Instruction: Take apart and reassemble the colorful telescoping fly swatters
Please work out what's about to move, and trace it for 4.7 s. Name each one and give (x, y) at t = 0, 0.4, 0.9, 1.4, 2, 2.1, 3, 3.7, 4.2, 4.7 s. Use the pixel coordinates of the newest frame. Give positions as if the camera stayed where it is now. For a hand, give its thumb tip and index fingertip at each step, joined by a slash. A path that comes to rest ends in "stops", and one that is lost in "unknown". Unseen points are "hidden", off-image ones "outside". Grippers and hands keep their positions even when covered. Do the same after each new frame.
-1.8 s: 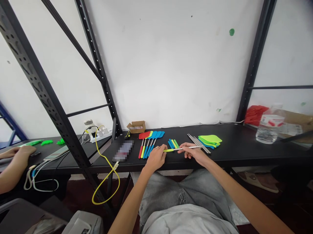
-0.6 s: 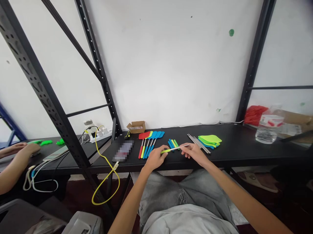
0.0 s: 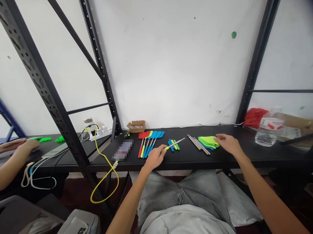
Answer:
yellow swatter head: (209, 140) (208, 139) (208, 137) (217, 134) (249, 129) (248, 130) (223, 124) (218, 126) (211, 130) (196, 136)
right hand: (214, 138)/(215, 137) (211, 143)/(213, 140) (214, 141)/(214, 140) (221, 136)/(223, 137) (242, 134)/(245, 134) (239, 132)/(241, 132) (219, 128)/(221, 129) (212, 131)/(222, 122) (211, 131)/(215, 126) (196, 138)/(199, 130)

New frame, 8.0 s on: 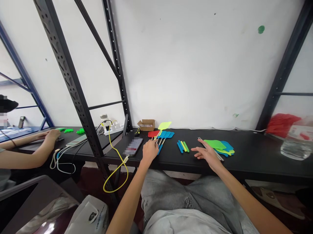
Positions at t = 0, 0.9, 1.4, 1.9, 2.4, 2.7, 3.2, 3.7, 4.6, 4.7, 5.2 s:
yellow swatter handle grip: (153, 142) (148, 145) (147, 147) stops
telescoping metal rod: (157, 136) (148, 139) stops
yellow swatter head: (165, 125) (150, 133) stops
green swatter head: (214, 144) (214, 144) (214, 144) (214, 144) (214, 144) (214, 144) (215, 143) (220, 141) (230, 138) (230, 138) (233, 137)
left hand: (156, 144)/(157, 141) (153, 146)/(151, 146) (155, 146)/(152, 147) (181, 157)/(183, 149) (181, 156)/(182, 152) (181, 156)/(179, 155) (181, 156)/(179, 150) (181, 155)/(180, 151) (183, 154)/(184, 151) (181, 153)/(183, 151) (217, 154)/(208, 155)
right hand: (196, 147)/(198, 139) (196, 146)/(196, 140) (188, 156)/(185, 149) (190, 154)/(188, 153) (189, 155)/(186, 151) (205, 145)/(203, 142) (218, 148)/(220, 147) unknown

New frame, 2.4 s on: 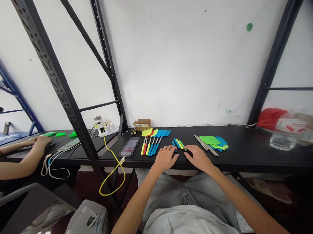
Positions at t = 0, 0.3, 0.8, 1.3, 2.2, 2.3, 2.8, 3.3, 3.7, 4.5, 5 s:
green swatter head: (210, 140) (210, 140) (209, 140) (214, 137) (224, 133) (223, 133) (227, 133) (214, 137) stops
left hand: (178, 154)/(178, 150) (177, 154)/(175, 154) (177, 154)/(176, 148) (177, 153)/(176, 149) (179, 152)/(180, 149) (178, 151)/(179, 149) (212, 150)/(203, 151) (216, 151)/(209, 151) (213, 148)/(208, 147) (209, 147)/(206, 148) (189, 146)/(181, 146)
right hand: (185, 152)/(182, 148) (200, 142)/(198, 139) (213, 144)/(215, 143) unknown

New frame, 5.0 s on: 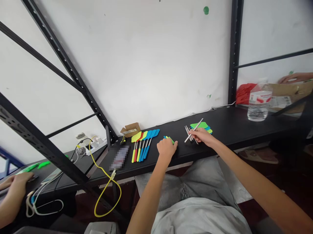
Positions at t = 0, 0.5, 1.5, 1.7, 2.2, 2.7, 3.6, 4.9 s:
green swatter handle grip: (172, 140) (175, 137) (167, 143) (167, 143) (167, 145) (163, 150) (161, 148) (160, 148)
telescoping metal rod: (194, 131) (195, 129) (184, 134) (184, 133) (184, 134) (180, 140) (176, 139) (175, 139)
left hand: (176, 141)/(170, 144) (174, 142)/(171, 145) (163, 149)/(160, 151) (163, 149)/(160, 151) (163, 150)/(161, 150) (165, 152)/(165, 147) (163, 147)/(166, 147) (163, 147)/(164, 145)
right hand: (188, 132)/(192, 136) (191, 129)/(189, 132) (180, 133)/(179, 137) (182, 132)/(180, 135) (183, 132)/(181, 135) (178, 141)/(174, 143) (184, 132)/(181, 134) (184, 132)/(183, 133)

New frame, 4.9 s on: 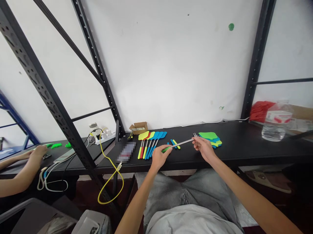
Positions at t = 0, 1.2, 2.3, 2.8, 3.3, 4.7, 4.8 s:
telescoping metal rod: (183, 142) (180, 142) (180, 143) (182, 145) (182, 149) (182, 144) (182, 144)
right hand: (194, 137)/(193, 139) (191, 140)/(192, 144) (192, 141)/(190, 148) (192, 141)/(192, 147) (189, 145)/(189, 151) (211, 140)/(211, 136) (210, 140)/(210, 136)

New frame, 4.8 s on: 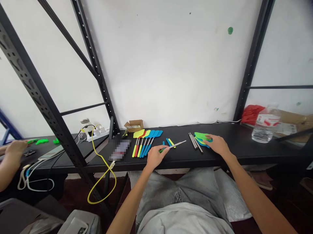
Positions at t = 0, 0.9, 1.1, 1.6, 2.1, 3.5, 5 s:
green swatter head: (202, 136) (204, 136) (207, 136) (213, 132) (228, 122) (197, 131) (192, 132)
right hand: (205, 140)/(205, 136) (203, 137)/(204, 137) (206, 135)/(206, 136) (223, 131)/(222, 131) (222, 129)/(222, 129) (196, 133)/(199, 132) (191, 136)/(192, 134)

